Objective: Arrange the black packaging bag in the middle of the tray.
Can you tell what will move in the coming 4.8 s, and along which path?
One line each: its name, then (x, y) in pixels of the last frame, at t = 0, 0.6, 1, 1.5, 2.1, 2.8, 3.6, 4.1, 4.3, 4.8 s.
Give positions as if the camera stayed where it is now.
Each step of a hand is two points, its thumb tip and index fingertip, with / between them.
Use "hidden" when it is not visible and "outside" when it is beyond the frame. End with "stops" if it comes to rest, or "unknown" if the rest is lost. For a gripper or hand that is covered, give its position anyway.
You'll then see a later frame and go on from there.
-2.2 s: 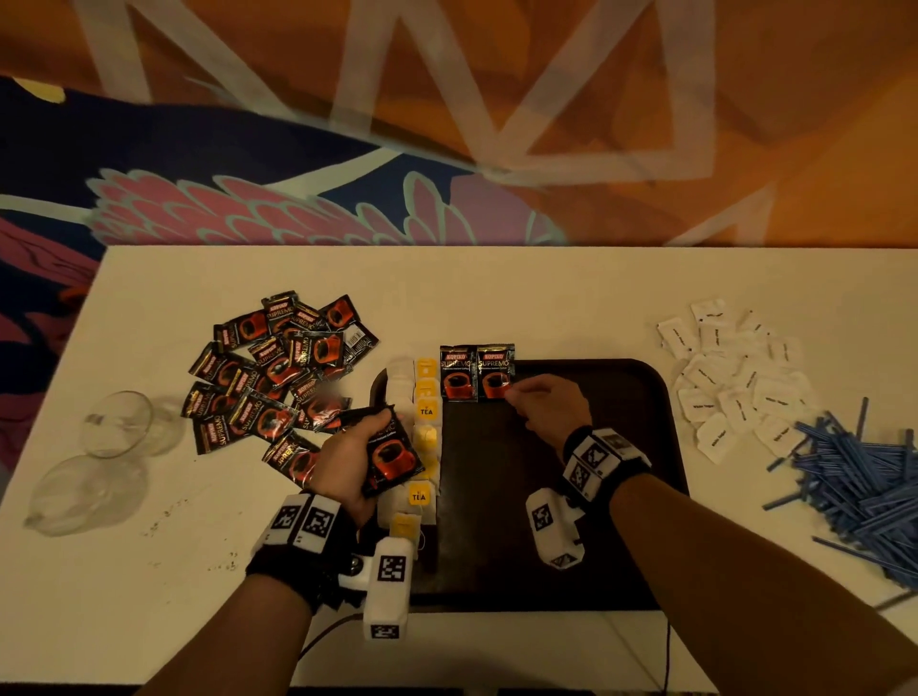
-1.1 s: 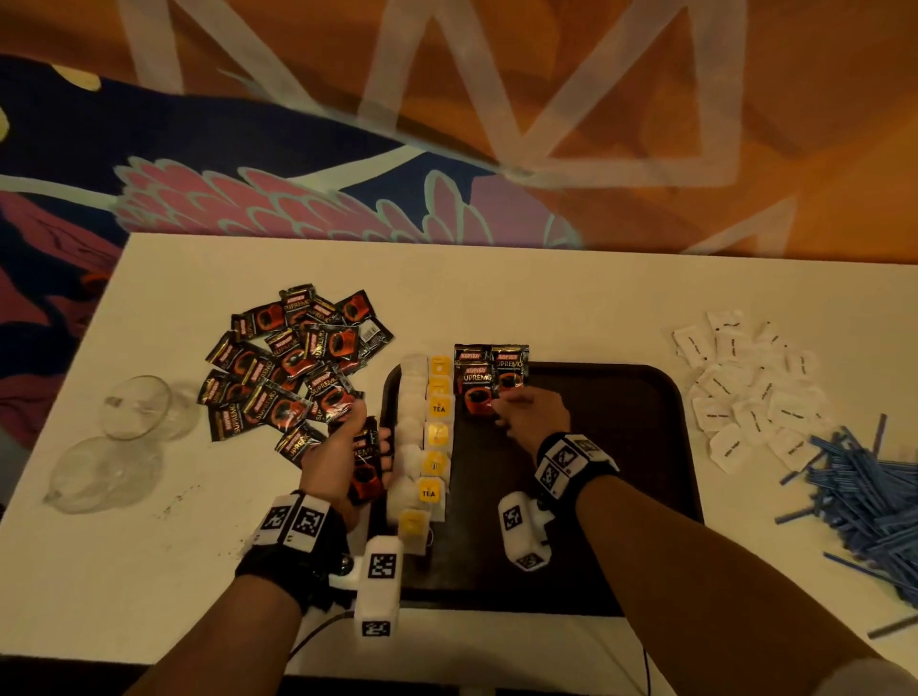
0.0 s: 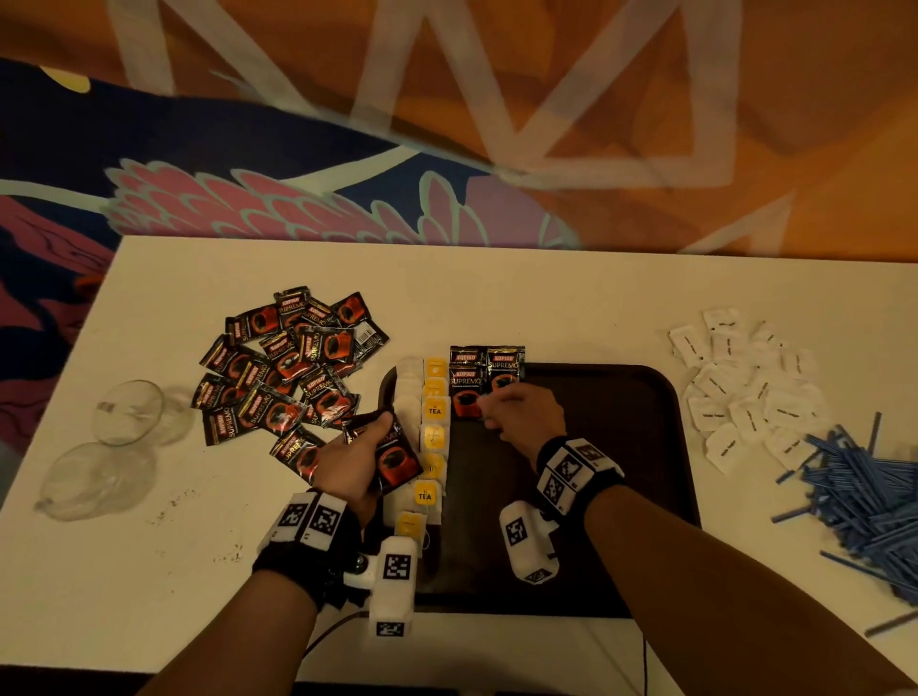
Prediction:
black coffee sachet: (392, 452) (455, 441) (507, 395) (504, 393) (504, 392) (505, 378) stops
black coffee sachet: hidden hidden (392, 454) (380, 461) (391, 457) (456, 447) (468, 406) stops
black coffee sachet: hidden hidden hidden hidden hidden hidden (341, 483) (352, 477) (373, 471) (461, 454)
left hand: (396, 415)/(399, 428) (445, 384)/(446, 414) (401, 407)/(415, 437) (378, 410)/(398, 432) (400, 425)/(419, 438) (451, 413)/(454, 423) (338, 443)/(358, 458) (350, 441)/(365, 449) (366, 437)/(375, 446) (458, 411)/(463, 420)
right hand: (478, 395)/(482, 400) (478, 448)/(482, 448) (525, 404)/(528, 404) (521, 400)/(524, 399) (526, 400)/(529, 401) (480, 456)/(483, 448) (481, 417)/(483, 415) (480, 418)/(483, 412) (488, 420)/(489, 409) (476, 452)/(478, 455)

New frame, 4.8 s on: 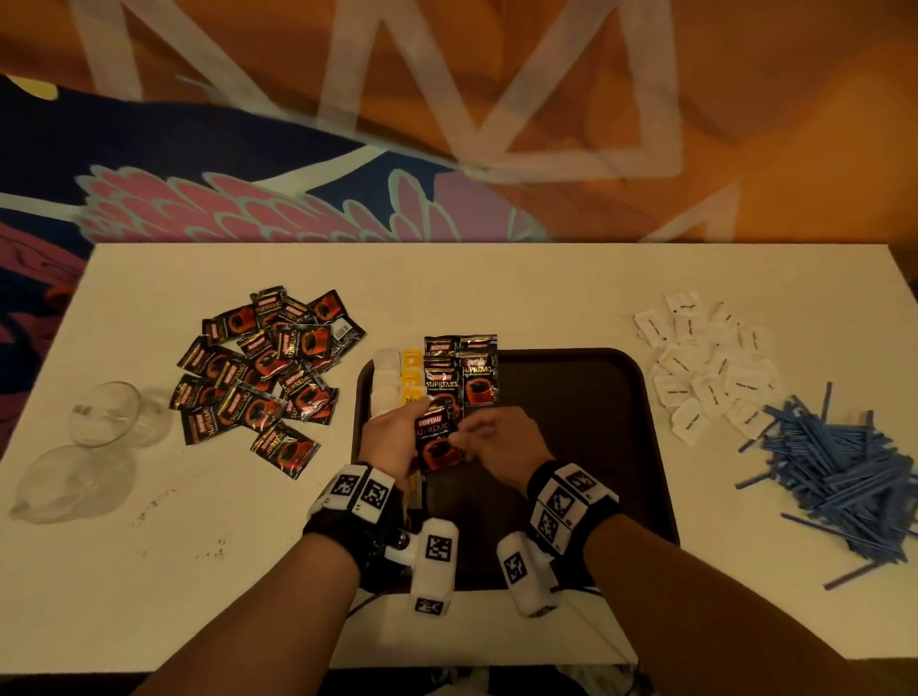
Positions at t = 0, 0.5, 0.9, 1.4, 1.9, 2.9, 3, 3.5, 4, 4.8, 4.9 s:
black coffee sachet: (438, 438) (489, 398) (478, 394) (481, 399) (477, 395) (477, 387) stops
bunch of black coffee sachets: (287, 415) (287, 415) (287, 415) (287, 415) (287, 415) (295, 415) (290, 429) (276, 454) (278, 507) (288, 522) (287, 523)
left hand: (431, 395)/(438, 404) (447, 401)/(444, 367) (446, 406)/(448, 364) (446, 406)/(450, 365) (445, 390)/(438, 346) (315, 420)/(299, 413) (303, 423)/(274, 413) (312, 458)/(270, 397) (290, 543)/(289, 467) (301, 536)/(254, 512) (295, 536)/(253, 512)
right hand: (451, 434)/(453, 437) (502, 400)/(503, 399) (492, 392)/(498, 392) (491, 389)/(503, 374) (487, 381)/(499, 360) (443, 420)/(450, 409) (436, 423)/(444, 414) (402, 439)/(412, 434) (392, 463)/(399, 459) (395, 487)/(400, 481) (391, 491)/(397, 485)

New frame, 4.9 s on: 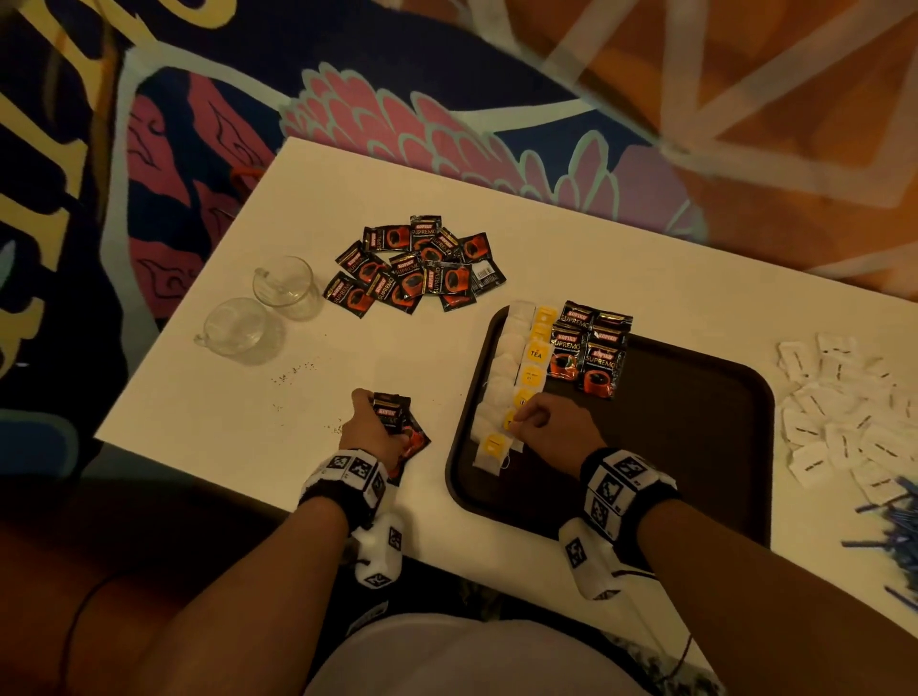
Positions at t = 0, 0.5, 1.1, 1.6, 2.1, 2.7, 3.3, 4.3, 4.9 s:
bunch of black coffee sachets: (397, 425) (552, 386) (649, 409) (693, 450) (685, 474) (606, 428) (536, 397) (549, 357) (430, 387)
black coffee sachet: hidden hidden hidden hidden hidden hidden hidden (615, 385) (582, 363)
left hand: (407, 437)/(376, 404) (552, 393)/(513, 326) (634, 385)/(650, 373) (663, 379)/(691, 400) (655, 357)/(665, 404) (582, 310)/(642, 378) (527, 320)/(588, 373) (569, 330)/(558, 348) (438, 357)/(449, 368)
right hand: (509, 425)/(515, 422) (532, 376)/(541, 351) (619, 410)/(624, 358) (636, 514)/(650, 427) (638, 523)/(653, 442) (548, 469)/(587, 403) (492, 428)/(545, 390) (587, 403)/(591, 398) (573, 384)/(577, 382)

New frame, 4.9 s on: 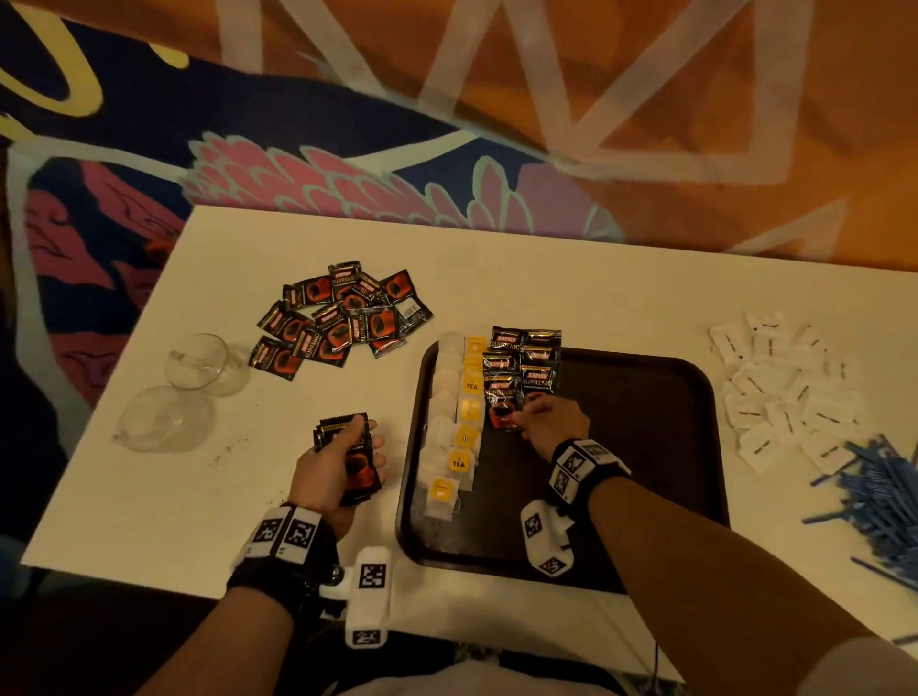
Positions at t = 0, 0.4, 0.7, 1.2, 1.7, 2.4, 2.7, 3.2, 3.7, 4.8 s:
bunch of black coffee sachets: (350, 456) (361, 452) (378, 447) (449, 424) (448, 441) (396, 464) (403, 463) (450, 433) (426, 452) (392, 463)
black coffee sachet: hidden hidden hidden (475, 426) (511, 433) (543, 409) (544, 407) (552, 405) stops
black coffee sachet: hidden hidden hidden hidden hidden hidden hidden (473, 445) (508, 437) (503, 426)
left hand: (362, 418)/(377, 426) (373, 419)/(389, 422) (388, 422)/(407, 432) (479, 406)/(474, 410) (461, 390)/(457, 423) (407, 420)/(423, 439) (412, 426)/(426, 443) (471, 405)/(469, 417) (439, 398)/(449, 432) (398, 417)/(418, 438)
right hand: (514, 413)/(517, 411) (514, 414)/(520, 413) (518, 414)/(522, 415) (474, 449)/(479, 440) (520, 449)/(517, 445) (549, 422)/(558, 418) (554, 422)/(562, 414) (478, 453)/(483, 450) (523, 447)/(523, 440) (515, 435)/(518, 438)

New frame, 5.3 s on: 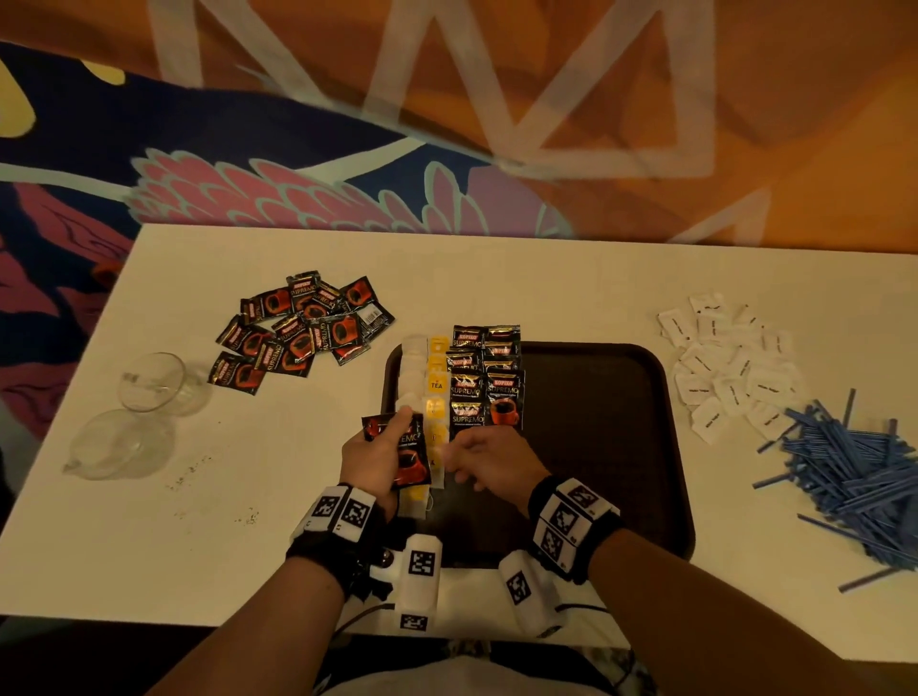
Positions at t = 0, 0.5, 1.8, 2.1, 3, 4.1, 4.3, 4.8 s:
bunch of black coffee sachets: (396, 446) (430, 450) (394, 462) (425, 439) (476, 449) (475, 435) (475, 435) (464, 435)
black coffee sachet: hidden (449, 456) (506, 421) (506, 419) (507, 418) (504, 412) (504, 412) (497, 399)
left hand: (411, 405)/(412, 425) (444, 421)/(437, 429) (399, 458)/(407, 449) (434, 453)/(423, 436) (472, 447)/(473, 406) (468, 441)/(477, 396) (467, 441)/(476, 396) (404, 393)/(395, 369)
right hand: (437, 446)/(439, 454) (459, 462)/(460, 455) (524, 428)/(528, 422) (501, 417)/(508, 412) (478, 460)/(487, 468) (514, 412)/(524, 393) (515, 413)/(527, 393) (490, 400)/(503, 386)

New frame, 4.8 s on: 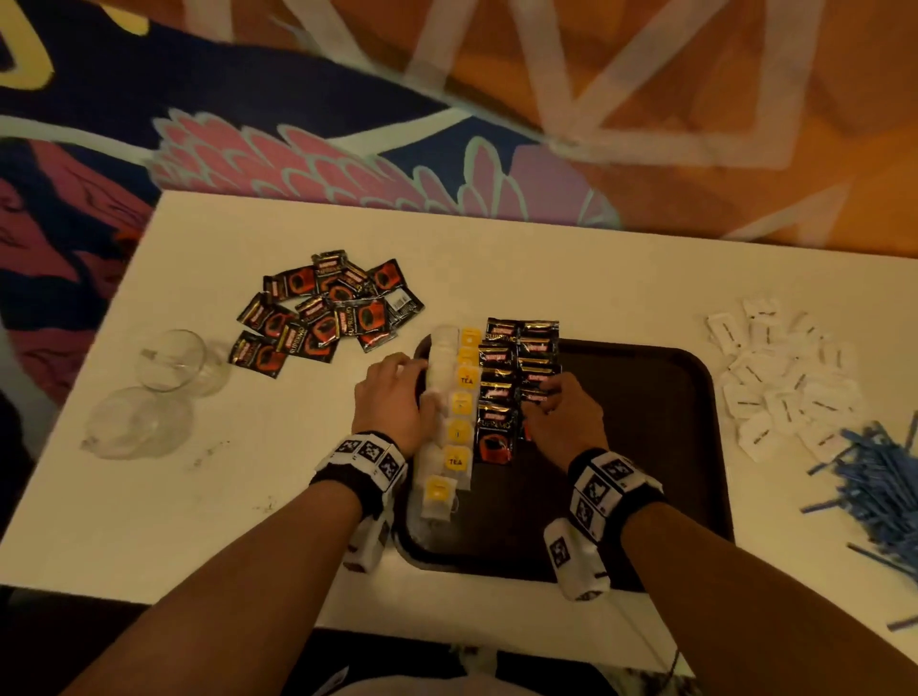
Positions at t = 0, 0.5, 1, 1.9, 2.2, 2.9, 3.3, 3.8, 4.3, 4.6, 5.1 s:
bunch of black coffee sachets: (328, 319) (335, 316) (350, 340) (326, 347) (359, 350) (392, 367) (406, 370) (427, 371) (433, 370) (424, 373) (422, 402)
left hand: (434, 389)/(425, 362) (371, 308)/(328, 293) (346, 329)/(337, 323) (319, 341)/(314, 323) (362, 336)/(355, 325) (405, 381)/(421, 379) (418, 388)/(428, 383) (432, 406)/(444, 394) (420, 358)/(442, 341) (422, 355)/(435, 334) (420, 366)/(450, 353)
right hand: (525, 401)/(539, 387) (470, 405)/(476, 407) (444, 399)/(449, 399) (375, 346)/(392, 313) (352, 360)/(364, 327) (385, 366)/(375, 349) (388, 333)/(384, 353) (429, 350)/(426, 350) (442, 364)/(431, 354) (418, 393)/(436, 373) (424, 473)/(436, 409)

